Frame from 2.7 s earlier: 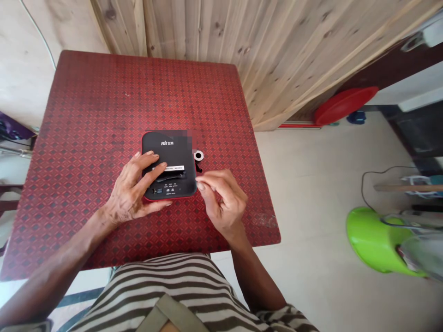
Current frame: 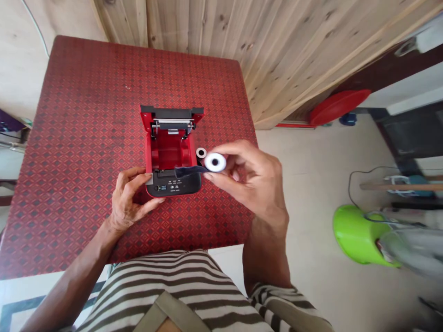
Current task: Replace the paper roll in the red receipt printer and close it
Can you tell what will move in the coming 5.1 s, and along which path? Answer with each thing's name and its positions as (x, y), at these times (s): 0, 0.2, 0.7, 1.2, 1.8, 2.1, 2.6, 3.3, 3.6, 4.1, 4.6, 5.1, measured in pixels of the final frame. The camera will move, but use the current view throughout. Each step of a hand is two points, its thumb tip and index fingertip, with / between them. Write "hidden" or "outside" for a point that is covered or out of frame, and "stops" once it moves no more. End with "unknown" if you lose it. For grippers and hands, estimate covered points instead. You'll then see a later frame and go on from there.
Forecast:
black paper roll with white end: (215, 163) (225, 180) (203, 184) stops
black paper roll with white end: (201, 154) (201, 154) (201, 154) (203, 151) (171, 161) (165, 159) (167, 160) (165, 159) (169, 159) hidden hidden hidden
left hand: (163, 197)/(149, 175) (163, 196)/(150, 175) (162, 195)/(149, 174) (163, 195)/(150, 174) (163, 199)/(150, 175) (164, 198)/(151, 175) (164, 199)/(150, 175) (156, 199)/(145, 170) (160, 131)/(150, 88) (171, 202)/(174, 159) (174, 203)/(176, 163) (167, 199)/(157, 169)
right hand: (202, 173)/(207, 160) (214, 186)/(221, 175) (210, 185)/(210, 172) (199, 159)/(197, 148) (180, 164)/(172, 159) (175, 156)/(168, 156) (173, 155)/(169, 156) (172, 171)/(162, 174) (178, 180)/(172, 182) (184, 187)/(171, 185) (183, 186)/(175, 182) (212, 163)/(206, 159)

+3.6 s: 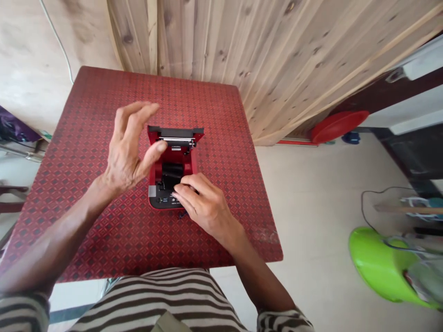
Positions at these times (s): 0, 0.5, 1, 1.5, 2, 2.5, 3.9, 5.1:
black paper roll with white end: (172, 172) hidden hidden hidden hidden (173, 172) (205, 158) (204, 165)
left hand: (166, 148)/(159, 112) (172, 214)/(176, 173) (174, 215)/(179, 176) (168, 211)/(161, 181) (163, 207)/(154, 189) (163, 208)/(154, 190) (162, 207)/(154, 187) (162, 208)/(154, 185)
right hand: (179, 192)/(174, 194) (185, 200)/(173, 197) (184, 199)/(176, 195) (213, 178)/(207, 174) (204, 178)/(198, 178) (204, 178)/(199, 178) (197, 166)/(200, 154) (201, 204)/(201, 195)

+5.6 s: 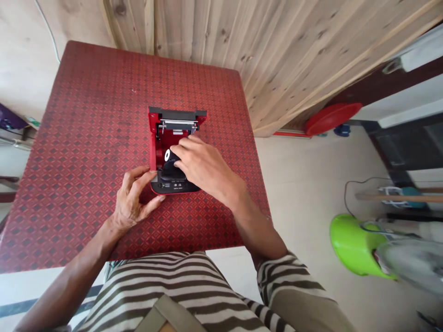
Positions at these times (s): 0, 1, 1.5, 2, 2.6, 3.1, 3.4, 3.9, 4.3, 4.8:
left hand: (163, 195)/(155, 172) (154, 183)/(145, 151) (155, 123)/(146, 91) (165, 120)/(159, 94) (161, 126)/(155, 101) (161, 126)/(153, 103) (160, 127)/(153, 104) (164, 152)/(169, 136) (166, 161)/(169, 151) (165, 160)/(167, 155)
right hand: (178, 159)/(173, 158) (171, 174)/(166, 175) (175, 168)/(167, 173) (176, 166)/(167, 170) (174, 167)/(161, 173) (178, 164)/(182, 177) (179, 162)/(181, 175) (177, 155)/(173, 165) (175, 151)/(169, 158) (179, 161)/(175, 166)

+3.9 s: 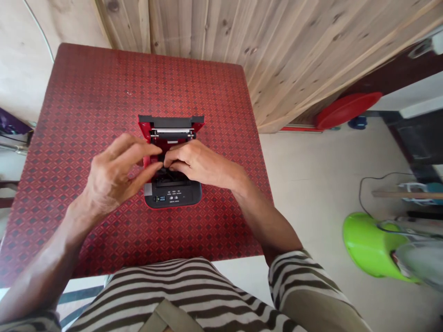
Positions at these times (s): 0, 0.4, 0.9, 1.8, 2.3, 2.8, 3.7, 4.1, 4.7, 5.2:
black paper roll with white end: (167, 169) (168, 168) (168, 166) hidden hidden hidden hidden (169, 171) (166, 167) (198, 169)
left hand: (157, 164)/(161, 148) (160, 172)/(164, 162) (159, 172)/(161, 166) (170, 215)/(170, 169) (168, 208)/(171, 172) (155, 203)/(149, 187) (159, 207)/(150, 187) (159, 207)/(149, 189) (159, 207)/(148, 185) (158, 206)/(148, 184)
right hand: (173, 164)/(169, 175) (171, 160)/(165, 168) (174, 172)/(171, 176) (185, 189)/(174, 190) (183, 195)/(177, 185) (205, 202)/(198, 208) (202, 194)/(201, 210) (214, 188)/(207, 200) (167, 160)/(165, 162) (194, 177)/(194, 168)

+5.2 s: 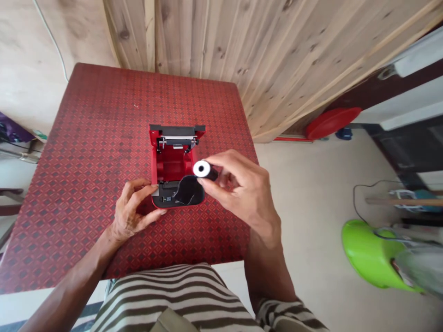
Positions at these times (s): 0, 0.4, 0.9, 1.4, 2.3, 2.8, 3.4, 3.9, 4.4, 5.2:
black paper roll with white end: (204, 170) (215, 196) (207, 196) stops
black paper roll with white end: (207, 163) (207, 163) (207, 163) (218, 156) (193, 164) (176, 169) (170, 168) (175, 176) hidden hidden
left hand: (164, 206)/(156, 185) (166, 205)/(157, 185) (166, 205)/(157, 185) (167, 207)/(157, 184) (166, 208)/(158, 184) (162, 206)/(153, 178) (153, 167)/(146, 144) (173, 179)/(175, 142) (175, 212)/(178, 174) (164, 206)/(158, 188)
right hand: (199, 178)/(199, 169) (206, 201)/(210, 195) (214, 193)/(214, 178) (213, 164)/(212, 153) unknown

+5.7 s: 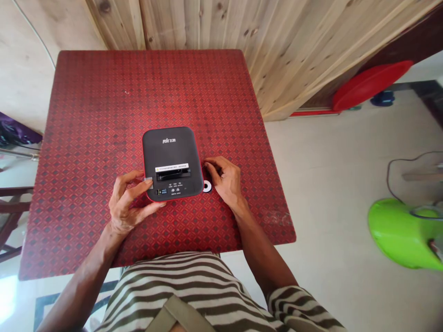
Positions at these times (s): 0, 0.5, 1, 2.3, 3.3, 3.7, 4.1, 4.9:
red and black receipt printer with hinged lid: (172, 164) (172, 161) (171, 157) (172, 156) (167, 154) (168, 155) (171, 156) (174, 155)
black paper roll with white end: (206, 186) (206, 186) (206, 186) (206, 186) (206, 186) (210, 190) (178, 178) (167, 160)
black paper roll with white end: hidden (170, 161) (165, 156) (194, 138) (201, 145) stops
right hand: (207, 163)/(201, 165) (209, 160)/(204, 160) (168, 150)/(164, 152) (192, 146)/(186, 127) (220, 167)/(217, 161) (202, 197)/(205, 189) (181, 195)/(176, 180) (169, 154)/(168, 158)

